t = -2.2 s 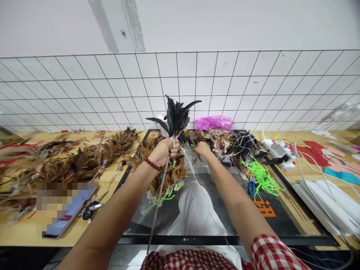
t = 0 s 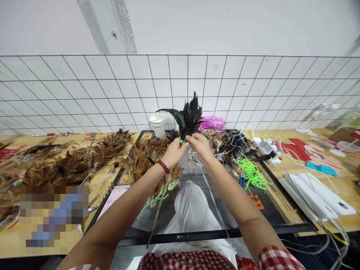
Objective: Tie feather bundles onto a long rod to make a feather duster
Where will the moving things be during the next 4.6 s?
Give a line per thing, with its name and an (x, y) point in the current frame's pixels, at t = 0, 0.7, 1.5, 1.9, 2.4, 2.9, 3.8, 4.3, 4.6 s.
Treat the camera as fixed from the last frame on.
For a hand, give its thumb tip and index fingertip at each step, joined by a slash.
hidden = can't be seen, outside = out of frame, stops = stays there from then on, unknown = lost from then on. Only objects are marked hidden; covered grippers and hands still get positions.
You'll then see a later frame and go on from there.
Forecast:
long rod with feather head: (183, 133) (181, 138) (182, 152) (163, 127) (152, 133) (157, 135) (170, 137) (173, 139) (175, 143)
long white binding string: (207, 184) (217, 174) (220, 178) (202, 162) (184, 174) stops
black feather bundle: (172, 136) (172, 136) (172, 136) (172, 136) (172, 136) (177, 132) (183, 123) (181, 127) (183, 134)
left hand: (188, 143)/(184, 146) (180, 148)/(178, 149) (175, 161)/(170, 160) (168, 134)/(161, 138) (157, 139)/(153, 143) (161, 140)/(158, 144) (166, 143)/(174, 144) (170, 147)/(174, 148) (174, 152)/(173, 153)
right hand: (185, 135)/(191, 141) (190, 147)/(190, 150) (201, 158)/(203, 158) (204, 166)/(205, 172) (194, 148)/(195, 150) (181, 146)/(183, 147) (183, 136)/(191, 138) (171, 145)/(179, 146) (176, 154)/(176, 149)

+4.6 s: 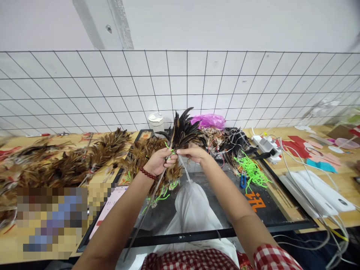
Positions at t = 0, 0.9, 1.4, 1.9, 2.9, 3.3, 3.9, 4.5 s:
long rod with feather head: (176, 143) (176, 137) (185, 137) (185, 142) (186, 152) (190, 161) (165, 123) (161, 150)
long white binding string: (187, 175) (187, 175) (187, 175) (196, 174) (213, 174) (213, 174) (200, 150) (194, 185)
left hand: (175, 152)/(174, 153) (179, 145)/(179, 148) (182, 148)/(182, 150) unknown
right hand: (177, 154)/(177, 149) (180, 133)/(178, 141) (179, 138)/(175, 145) (179, 152)/(179, 156) (183, 144)/(183, 147) (185, 154)/(186, 155) (202, 151)/(202, 156) (197, 187)/(197, 188)

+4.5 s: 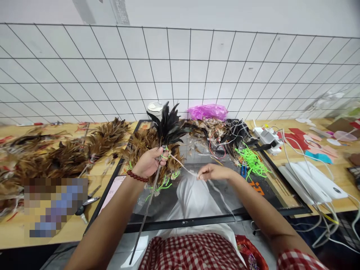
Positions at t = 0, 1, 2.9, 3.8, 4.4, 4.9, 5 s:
long rod with feather head: (164, 140) (165, 136) (178, 141) (176, 157) (154, 132) (165, 141) (164, 140)
long white binding string: (196, 175) (188, 179) (216, 176) (228, 180) (202, 173) (183, 179) (183, 179)
brown feather bundle: hidden (185, 155) (185, 151) (182, 171) hidden hidden hidden
left hand: (166, 149)/(164, 152) (166, 143)/(168, 145) (180, 150)/(173, 154) (168, 167)/(167, 161) (156, 138)/(159, 140) (164, 147)/(168, 150) (165, 147)/(168, 150)
right hand: (199, 177)/(198, 178) (192, 159)/(192, 158) (190, 148)/(189, 150) (205, 158)/(206, 159) (207, 178)/(208, 185) (188, 159)/(192, 158) (190, 159)/(193, 159)

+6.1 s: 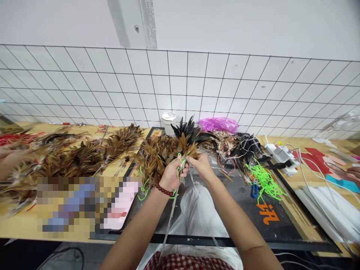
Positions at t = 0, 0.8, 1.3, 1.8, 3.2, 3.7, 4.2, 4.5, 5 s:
long rod with feather head: (183, 150) (190, 149) (182, 149) (191, 159) (178, 140) (187, 152) (177, 145) (181, 147) (171, 154)
long white binding string: (195, 187) (195, 187) (194, 189) (218, 201) (197, 180) (197, 180) (197, 180) (198, 185) (189, 167)
left hand: (183, 155)/(186, 160) (191, 160)/(192, 162) (189, 160)/(184, 162) (186, 174)/(188, 171) (186, 149)/(180, 151) (195, 160)/(187, 162) (185, 154)/(181, 155) (187, 156)/(183, 159) (170, 160)/(172, 164)
right hand: (185, 157)/(187, 157) (183, 153)/(179, 155) (186, 165)/(182, 166) (193, 166)/(190, 169) (246, 230)/(245, 228) unknown

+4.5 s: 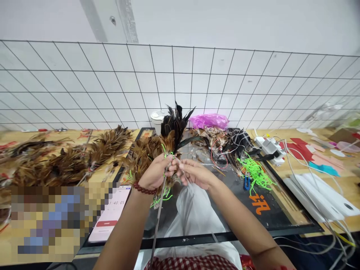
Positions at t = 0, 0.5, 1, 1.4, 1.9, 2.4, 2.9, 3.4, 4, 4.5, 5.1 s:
long rod with feather head: (170, 147) (161, 155) (153, 157) (169, 149) (172, 151) (174, 151) (172, 150) (181, 161) (190, 173) (197, 180) (174, 155)
long white binding string: (189, 184) (180, 166) (182, 185) (182, 185) (182, 185) (182, 185) (182, 185) (195, 180) (208, 182) (219, 193) (211, 194)
brown feather bundle: hidden hidden (172, 154) (196, 145) (181, 154) (185, 153) (182, 151) hidden hidden hidden hidden
left hand: (177, 156)/(174, 159) (161, 161)/(163, 165) (152, 160)/(155, 163) (170, 153)/(171, 157) (166, 149)/(178, 161) (182, 159)/(177, 161) (177, 157)/(174, 160) unknown
right hand: (181, 163)/(178, 164) (182, 166)/(181, 170) (170, 160)/(175, 161) (196, 152)/(203, 160) (174, 157)/(177, 161) (178, 155)/(182, 159) (178, 155)/(179, 157) (182, 166)/(181, 170) (184, 155)/(183, 160) (181, 165)/(182, 169) (194, 174)/(197, 179)

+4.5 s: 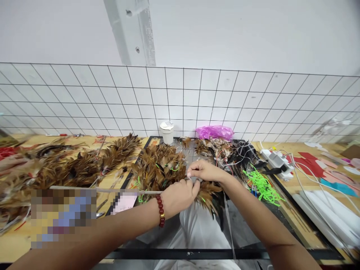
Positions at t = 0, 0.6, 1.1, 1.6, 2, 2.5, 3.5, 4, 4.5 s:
long rod with feather head: (202, 190) (183, 163) (164, 164) (168, 161) (175, 160) (175, 159) (173, 162) (191, 190) (187, 199)
long white binding string: (226, 202) (217, 205) (188, 208) (188, 208) (188, 208) (191, 201) (196, 189) (212, 202) (219, 199)
brown feather bundle: hidden hidden (180, 176) (194, 160) (186, 164) (187, 165) hidden hidden hidden
left hand: (190, 190)/(196, 184) (184, 175)/(180, 176) (166, 171)/(161, 178) (168, 165)/(168, 171) (176, 165)/(179, 169) (180, 164)/(176, 169) (181, 172)/(174, 172) (185, 199)/(182, 192) (183, 212)/(182, 205)
right hand: (188, 174)/(189, 177) (200, 183)/(202, 189) (182, 181)/(186, 183) (193, 166)/(196, 165) (182, 168)/(184, 165) (178, 169)/(181, 168) (187, 174)/(187, 179) (184, 178)/(184, 181) unknown

